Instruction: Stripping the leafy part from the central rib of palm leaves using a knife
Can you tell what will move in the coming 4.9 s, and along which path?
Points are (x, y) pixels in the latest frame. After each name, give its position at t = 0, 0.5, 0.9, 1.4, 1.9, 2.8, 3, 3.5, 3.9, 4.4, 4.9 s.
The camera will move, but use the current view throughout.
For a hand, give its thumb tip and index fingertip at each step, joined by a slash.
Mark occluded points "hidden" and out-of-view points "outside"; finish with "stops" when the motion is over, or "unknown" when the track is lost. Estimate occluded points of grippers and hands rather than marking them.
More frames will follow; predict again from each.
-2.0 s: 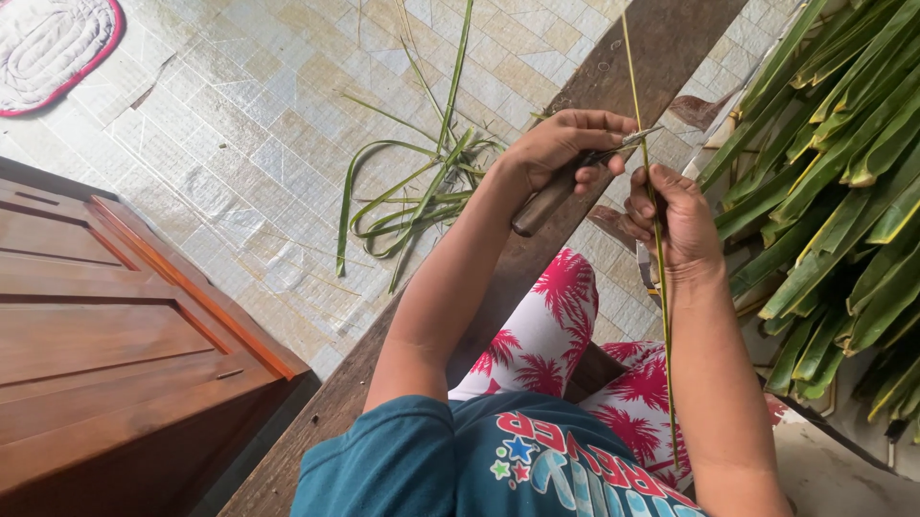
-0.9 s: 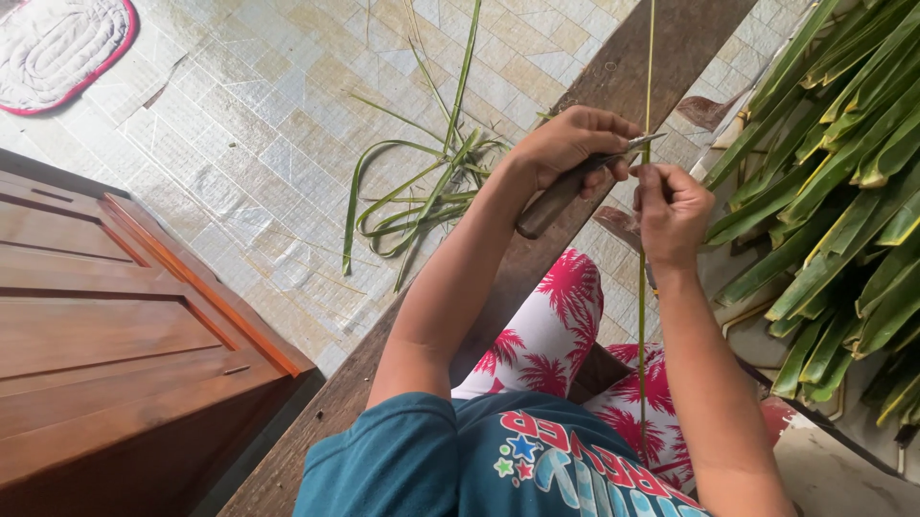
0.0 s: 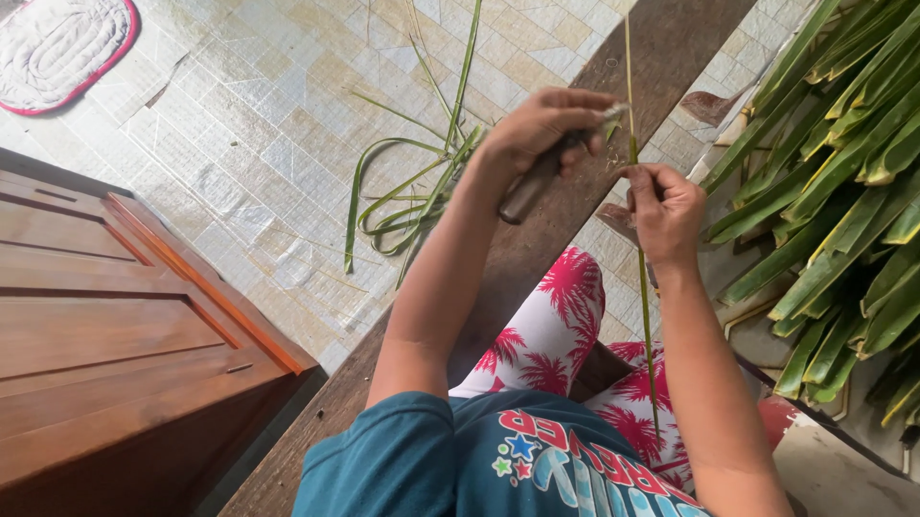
wooden-handled knife: (555, 157) (565, 153) (581, 174) (570, 172) (555, 154) (573, 171) (554, 151) (556, 150) (581, 178) (570, 170) (563, 164)
thin palm leaf rib: (638, 230) (644, 216) (653, 217) (653, 220) (648, 219) (656, 221) (654, 221) (644, 218) (628, 225) (633, 236) (637, 236)
left hand: (597, 118)/(611, 100) (601, 109)/(615, 94) (619, 140)/(632, 132) (608, 135)/(616, 131) (591, 116)/(601, 113) (610, 134)/(621, 126) (592, 113)/(602, 106) (593, 109)/(609, 96) (615, 148)/(622, 141) (606, 132)/(611, 127) (600, 127)/(612, 119)
right hand: (629, 173)/(623, 177) (639, 168)/(624, 180) (653, 164)/(634, 176) (649, 165)/(629, 178) (637, 173)/(622, 186) (654, 166)/(633, 181) (648, 170)/(629, 185) (633, 175)/(625, 182) stops

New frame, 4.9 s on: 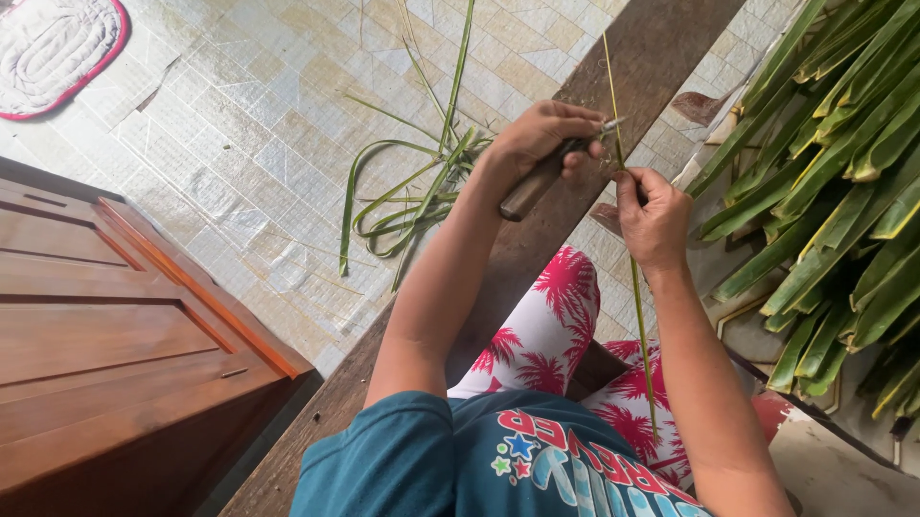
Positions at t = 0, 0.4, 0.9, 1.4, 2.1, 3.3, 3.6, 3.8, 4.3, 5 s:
wooden-handled knife: (555, 162) (562, 170) (531, 137) (562, 170) (547, 149) (528, 126) (561, 168) (560, 169) (531, 124) (560, 164)
thin palm leaf rib: (630, 233) (629, 237) (626, 237) (635, 237) (630, 237) (624, 239) (635, 220) (636, 220) (637, 220) (644, 211)
left hand: (590, 125)/(603, 117) (596, 136)/(604, 131) (562, 98)/(570, 89) (596, 138)/(607, 130) (580, 107)/(592, 96) (551, 80)/(556, 65) (599, 131)/(612, 127) (599, 134)/(610, 131) (555, 78)/(570, 63) (599, 122)/(613, 110)
right hand: (620, 176)/(614, 180) (621, 172)/(609, 182) (617, 178)/(606, 185) (627, 169)/(612, 183) (612, 179)/(610, 181) (604, 189)/(603, 185) (625, 177)/(615, 181) (624, 177)/(615, 182) (626, 179)/(614, 184) (640, 167)/(623, 178)

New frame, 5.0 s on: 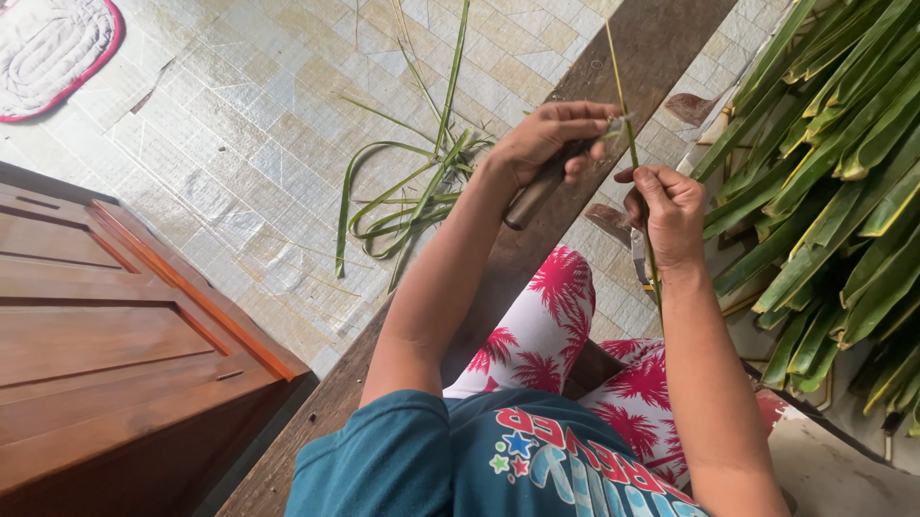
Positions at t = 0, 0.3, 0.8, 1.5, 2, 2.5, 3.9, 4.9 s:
wooden-handled knife: (559, 165) (575, 180) (569, 172) (533, 142) (568, 171) (530, 141) (559, 168) (557, 165)
left hand: (599, 124)/(613, 112) (611, 147)/(622, 140) (604, 138)/(610, 134) (560, 94)/(569, 88) (602, 141)/(614, 133) (560, 92)/(571, 93) (596, 131)/(600, 131) (589, 128)/(595, 127)
right hand: (639, 169)/(622, 179) (644, 165)/(626, 177) (640, 167)/(620, 179) (629, 176)/(613, 193) (635, 168)/(620, 185) (628, 177)/(616, 192) (616, 180)/(607, 187) (616, 179)/(607, 186)

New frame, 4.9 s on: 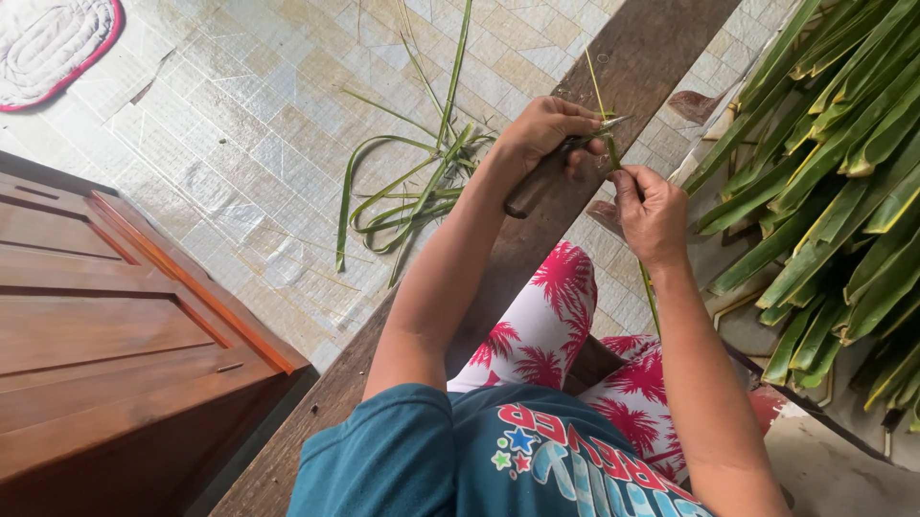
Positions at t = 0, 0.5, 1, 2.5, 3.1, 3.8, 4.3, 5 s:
wooden-handled knife: (559, 159) (561, 161) (559, 159) (536, 143) (572, 163) (579, 153) (576, 153) (561, 148)
thin palm leaf rib: (632, 218) (640, 211) (642, 217) (655, 207) (647, 203) (642, 184) (634, 180) (634, 187)
left hand: (591, 123)/(598, 121) (599, 122)/(609, 113) (597, 123)/(605, 115) (573, 106)/(580, 123) (607, 123)/(617, 113) (601, 117)/(618, 112) (600, 123)/(610, 111) (587, 121)/(593, 114)
right hand: (619, 174)/(610, 181) (635, 164)/(617, 178) (632, 166)/(615, 182) (656, 160)/(640, 166) (632, 136)/(624, 143) (631, 139)/(618, 143) (629, 124)/(613, 143) (619, 131)/(602, 152)

